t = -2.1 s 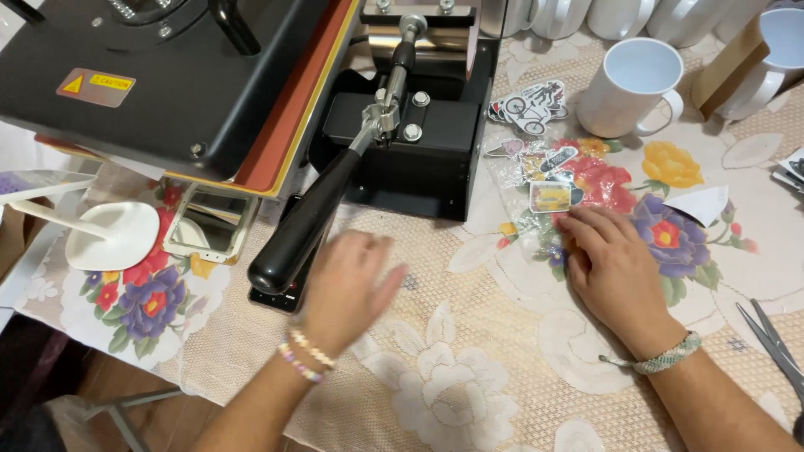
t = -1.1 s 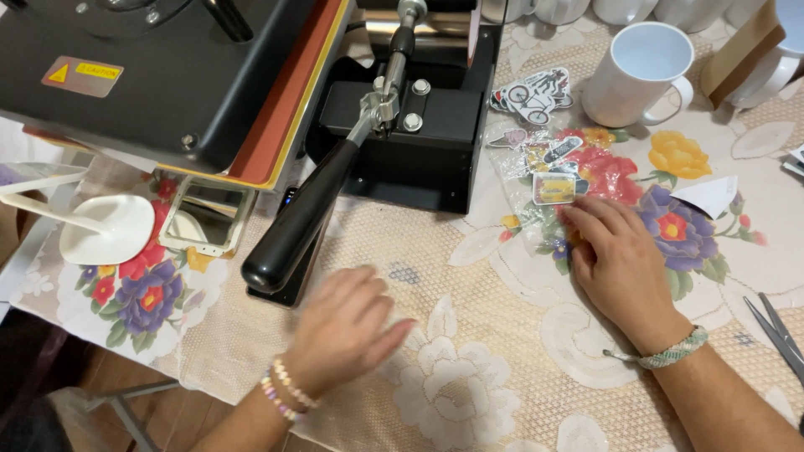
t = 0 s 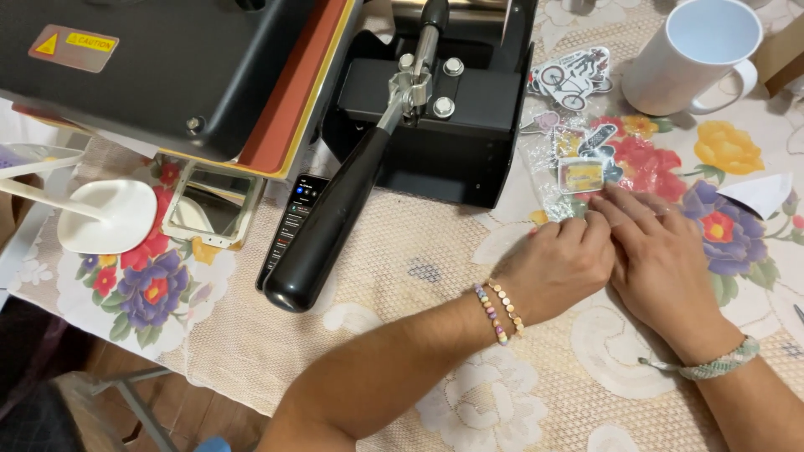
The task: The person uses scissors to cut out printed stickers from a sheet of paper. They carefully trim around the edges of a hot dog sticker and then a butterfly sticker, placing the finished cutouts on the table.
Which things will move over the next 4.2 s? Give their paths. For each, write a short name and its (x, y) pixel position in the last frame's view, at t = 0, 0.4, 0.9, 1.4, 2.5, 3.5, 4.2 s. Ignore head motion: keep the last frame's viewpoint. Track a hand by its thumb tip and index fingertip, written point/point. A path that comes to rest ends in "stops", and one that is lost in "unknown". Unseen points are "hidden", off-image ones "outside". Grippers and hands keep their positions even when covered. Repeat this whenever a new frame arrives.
left hand: (596, 239)/(589, 251) (390, 257)/(359, 235) (352, 289)/(277, 199) (335, 290)/(268, 211) (307, 306)/(268, 260) (365, 208)/(321, 206) (369, 210)/(313, 203)

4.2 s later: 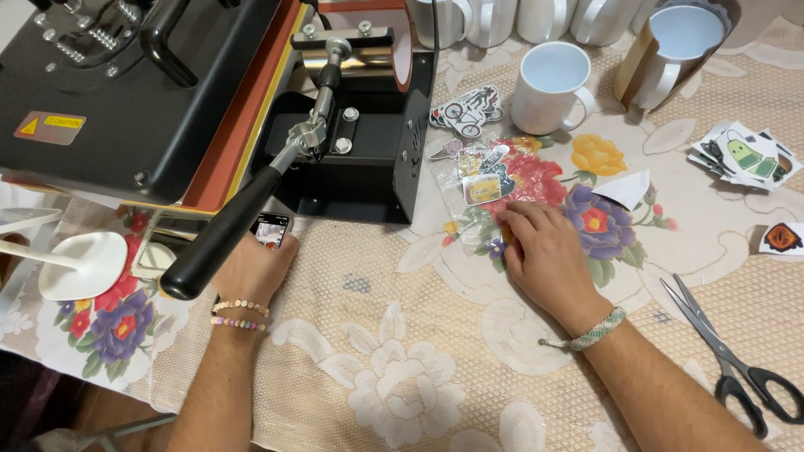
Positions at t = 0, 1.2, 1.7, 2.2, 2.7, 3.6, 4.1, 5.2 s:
hot dog sticker on white paper: (626, 190) (626, 190) (621, 180) (596, 279) (551, 295) (539, 303) (550, 318) (547, 328)
black-handled scissors: (717, 347) (717, 347) (717, 347) (717, 347) (719, 359) (711, 358) (599, 333) (571, 386)
left hand: (298, 238)/(254, 237) (589, 280)/(604, 259) (607, 198)/(622, 182) (592, 283)/(590, 270) (552, 315)/(550, 281) (535, 290)/(544, 310) (556, 320)/(548, 308) (565, 336)/(559, 342)

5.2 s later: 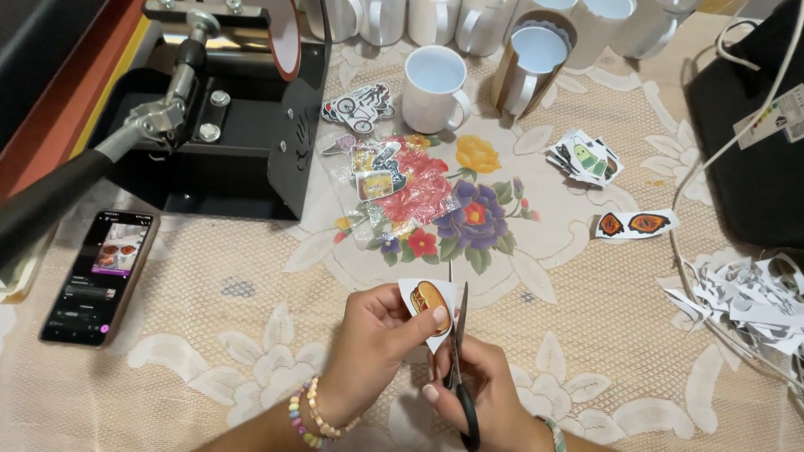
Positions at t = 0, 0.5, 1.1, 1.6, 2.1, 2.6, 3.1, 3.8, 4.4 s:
hot dog sticker on white paper: (430, 308) (433, 310) (406, 287) (421, 296) (434, 314) stops
black-handled scissors: (455, 362) (455, 360) (568, 318) (576, 346) (464, 365) stops
left hand: (446, 314)/(442, 320) (453, 318)/(447, 338) (420, 291)/(423, 288) (432, 300)/(434, 297) (448, 317)/(444, 328) (453, 319)/(447, 345) (451, 317)/(445, 346) (455, 327)/(449, 345) (457, 327)/(446, 352)
right hand: (425, 385)/(448, 382) (423, 384)/(448, 384) (528, 339)/(546, 310) (529, 391)/(555, 347) (436, 386)/(452, 383) (429, 384)/(448, 385) stops

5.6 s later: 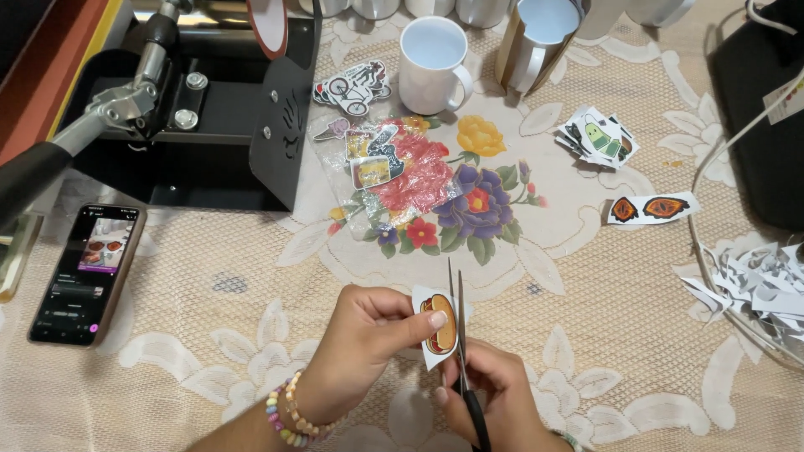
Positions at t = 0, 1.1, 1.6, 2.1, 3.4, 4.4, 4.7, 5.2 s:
hot dog sticker on white paper: (437, 324) (439, 329) (443, 335) (453, 319) (462, 306) (455, 309) (439, 314) (426, 334)
black-handled scissors: (462, 367) (462, 366) (465, 366) (470, 348) (476, 338) (470, 339) (461, 340) (453, 350)
left hand: (445, 316)/(420, 346) (449, 323)/(434, 347) (453, 329)/(425, 351) (311, 359)/(299, 322) (126, 386)/(90, 334) (418, 311)/(404, 252) (431, 304)/(436, 286) (432, 317)/(419, 336)
right hand: (436, 384)/(452, 390) (436, 380)/(452, 387) (434, 379)/(453, 384) (442, 369)/(456, 370) (448, 355)/(458, 358) (445, 356)/(456, 361) (436, 361)/(447, 363) (428, 373)/(442, 373)

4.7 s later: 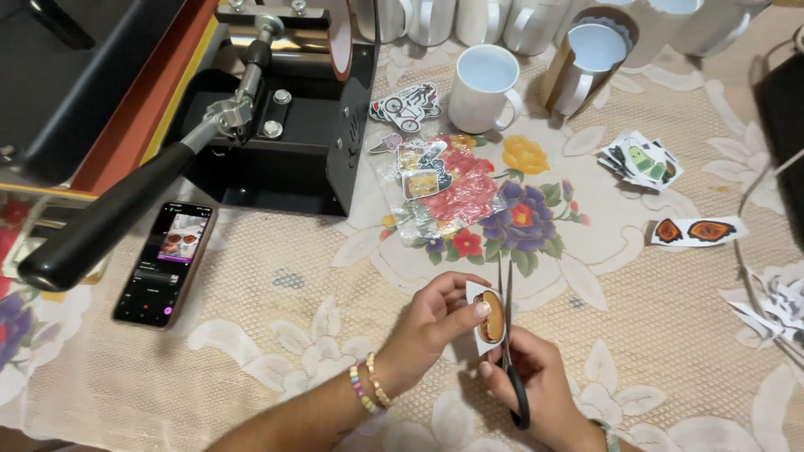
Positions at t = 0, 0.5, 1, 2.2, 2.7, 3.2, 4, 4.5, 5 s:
hot dog sticker on white paper: (489, 316) (479, 332) (475, 343) (474, 344) (470, 343) (470, 349) (466, 349) (476, 331) (481, 348)
black-handled scissors: (506, 344) (499, 353) (498, 366) (496, 363) (494, 363) (496, 366) (494, 365) (499, 353) (503, 359)
left hand: (486, 304)/(488, 289) (485, 317)/(472, 334) (484, 327)/(449, 344) (484, 329)/(431, 338) (482, 330)/(425, 333) (483, 336)/(427, 338) (482, 341)/(450, 349) (483, 320)/(481, 334) (495, 333)/(485, 362)
right hand: (482, 362)/(492, 365) (474, 373)/(487, 375) (471, 384)/(483, 384) (473, 380)/(484, 386) (475, 383)/(486, 390) (472, 385)/(486, 389) (473, 384)/(487, 390) (480, 374)/(490, 377) (480, 376)/(491, 383)

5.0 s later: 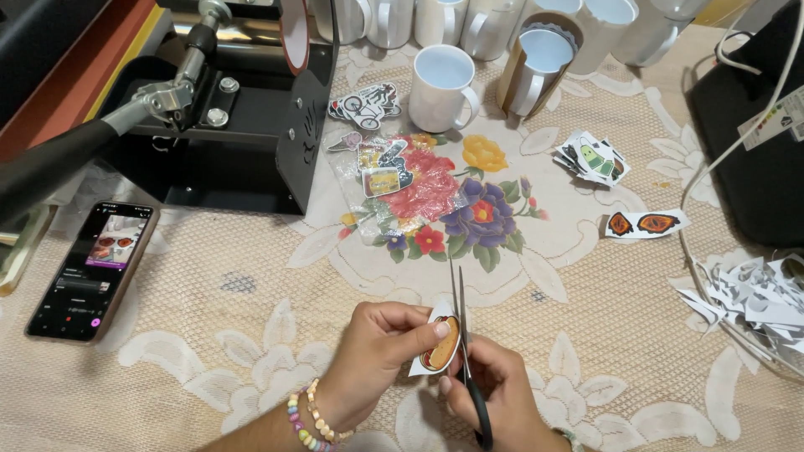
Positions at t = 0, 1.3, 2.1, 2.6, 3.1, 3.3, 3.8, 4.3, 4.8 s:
hot dog sticker on white paper: (438, 343) (437, 354) (434, 352) (435, 331) (413, 314) (414, 322) (420, 324) stops
black-handled scissors: (464, 357) (484, 350) (485, 343) (491, 334) (452, 353) (454, 353) (459, 354) stops
left hand: (452, 326)/(443, 358) (453, 352)/(444, 351) (456, 360)/(442, 362) (454, 333)/(450, 339) (435, 313)/(417, 333) (442, 319)/(425, 348) (444, 322)/(427, 351) (445, 321)/(430, 350) (448, 321)/(434, 352)
right hand: (440, 376)/(452, 383) (451, 364)/(462, 363) (449, 353)/(469, 355) (451, 337)/(474, 344) (420, 382)/(445, 380) (422, 379)/(447, 380) (426, 376)/(451, 379) stops

